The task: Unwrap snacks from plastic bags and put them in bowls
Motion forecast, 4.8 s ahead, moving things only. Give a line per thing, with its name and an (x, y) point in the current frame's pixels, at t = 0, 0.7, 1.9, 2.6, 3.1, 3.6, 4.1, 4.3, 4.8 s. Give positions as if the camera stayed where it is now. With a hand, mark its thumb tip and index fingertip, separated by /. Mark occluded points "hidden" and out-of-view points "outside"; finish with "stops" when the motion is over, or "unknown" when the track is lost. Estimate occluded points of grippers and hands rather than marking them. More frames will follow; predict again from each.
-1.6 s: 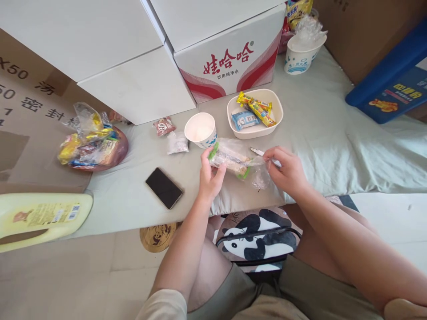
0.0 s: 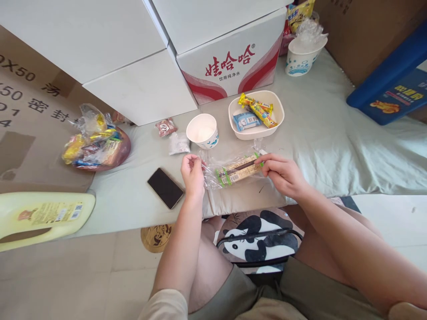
green-ended snack stick pack: (239, 170) (243, 172) hidden (256, 120) (260, 125) stops
clear plastic bag: (232, 167) (236, 181) (226, 173) (220, 171) (227, 168) (225, 169) (233, 161) (233, 165) (226, 168)
left hand: (199, 158)/(197, 159) (226, 177)/(218, 181) (203, 165)/(205, 169) (206, 168)/(207, 177) (211, 164)/(214, 172) (199, 162)/(192, 160) (219, 174)/(204, 154) (208, 170)/(203, 158) (190, 164)/(191, 165)
right hand: (270, 172)/(266, 179) (261, 172)/(252, 174) unknown

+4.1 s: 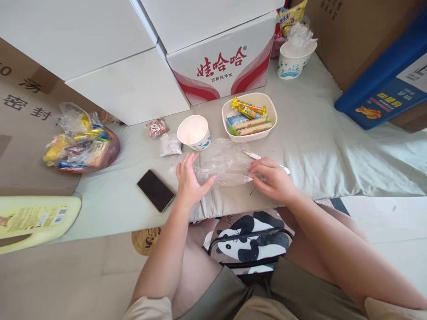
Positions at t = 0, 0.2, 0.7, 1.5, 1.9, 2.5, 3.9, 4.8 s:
clear plastic bag: (223, 164) (224, 169) (216, 172) (222, 174) (223, 173) (224, 175) (240, 208) (235, 183)
left hand: (210, 177)/(195, 157) (199, 173)/(194, 162) (181, 168)/(181, 168) (189, 167)/(190, 168) (190, 169)/(191, 170) (191, 170)/(192, 172) (213, 184)/(202, 181) (209, 162)/(210, 162)
right hand: (252, 175)/(250, 179) (253, 171)/(253, 176) (250, 173)/(249, 169) (256, 169)/(257, 171) (256, 168)/(259, 177) (257, 165)/(259, 171) (234, 192)/(230, 178) (237, 175)/(243, 175)

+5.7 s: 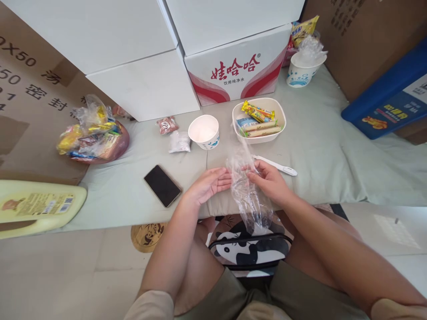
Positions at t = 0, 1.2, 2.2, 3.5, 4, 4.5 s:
clear plastic bag: (247, 185) (238, 178) (247, 187) (241, 178) (246, 166) (244, 175)
left hand: (228, 168)/(231, 172) (231, 173)/(231, 161) (231, 171)/(229, 178) (222, 167)/(223, 167) (221, 164)/(215, 161) (243, 175)/(241, 171)
right hand: (244, 175)/(251, 175) (247, 177)/(243, 171) (270, 156)/(259, 157) (260, 169)/(256, 169) (253, 168)/(258, 160) (248, 173)/(251, 167)

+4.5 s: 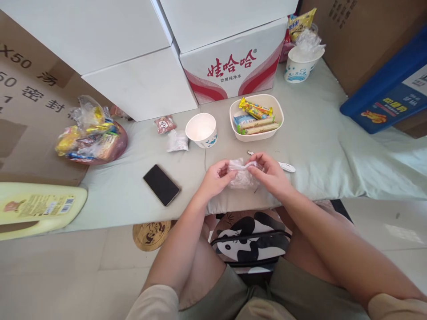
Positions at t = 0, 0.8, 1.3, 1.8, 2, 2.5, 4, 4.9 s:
clear plastic bag: (242, 172) (223, 164) (194, 131) hidden hidden hidden hidden hidden
white utility knife: (275, 163) (275, 163) (275, 163) (275, 163) (275, 163) (275, 163) (251, 163) (270, 153)
small white snack packet: (177, 141) (177, 141) (177, 141) (177, 141) (177, 141) (165, 150) (229, 158) (234, 168)
clear plastic bag: (177, 141) (177, 141) (177, 141) (177, 141) (177, 141) (165, 150) (229, 158) (236, 168)
left hand: (240, 173)/(238, 169) (215, 155)/(209, 160) (187, 124)/(180, 131) (216, 131)/(213, 132) (183, 121)/(179, 120) (172, 160)/(166, 147) (238, 168)/(223, 152) (222, 158)/(220, 160)
right hand: (245, 171)/(249, 164) (249, 170)/(251, 171) (244, 168)/(245, 170) (244, 166)/(245, 168) (244, 167)/(245, 169) (245, 167)/(246, 170) (252, 170)/(248, 170) (252, 176)/(247, 162)

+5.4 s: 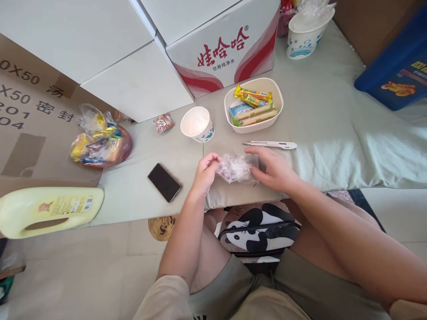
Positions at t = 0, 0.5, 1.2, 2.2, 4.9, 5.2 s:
small white snack packet: (235, 168) (247, 154) (241, 162) (216, 174) hidden (238, 102)
clear plastic bag: (236, 168) (246, 154) (229, 165) (208, 178) (176, 189) (182, 183)
left hand: (220, 162)/(218, 162) (197, 152)/(201, 150) (206, 159)/(204, 157) (180, 168)/(193, 174) (181, 159)/(177, 164) (185, 157)/(180, 164)
right hand: (255, 167)/(244, 156) (289, 146)/(276, 141) (263, 157)/(257, 156) unknown

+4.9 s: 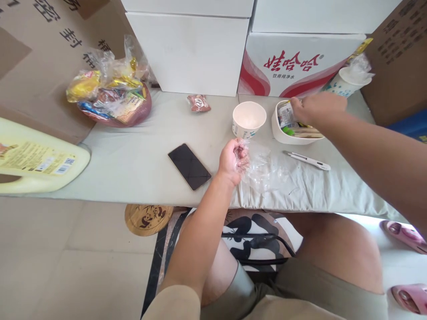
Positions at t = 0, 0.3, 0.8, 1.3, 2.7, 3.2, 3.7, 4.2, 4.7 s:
clear plastic bag: (262, 171) (265, 167) (254, 159) (271, 157) (272, 152) (270, 158) (267, 169) (271, 171) (287, 172)
left hand: (244, 143)/(240, 147) (245, 143)/(241, 148) (234, 137)/(231, 148) (246, 149)/(239, 137) (246, 156)/(231, 138) (241, 146)/(235, 153) (237, 155)/(234, 158) (241, 164)/(237, 159) (260, 178)/(256, 183)

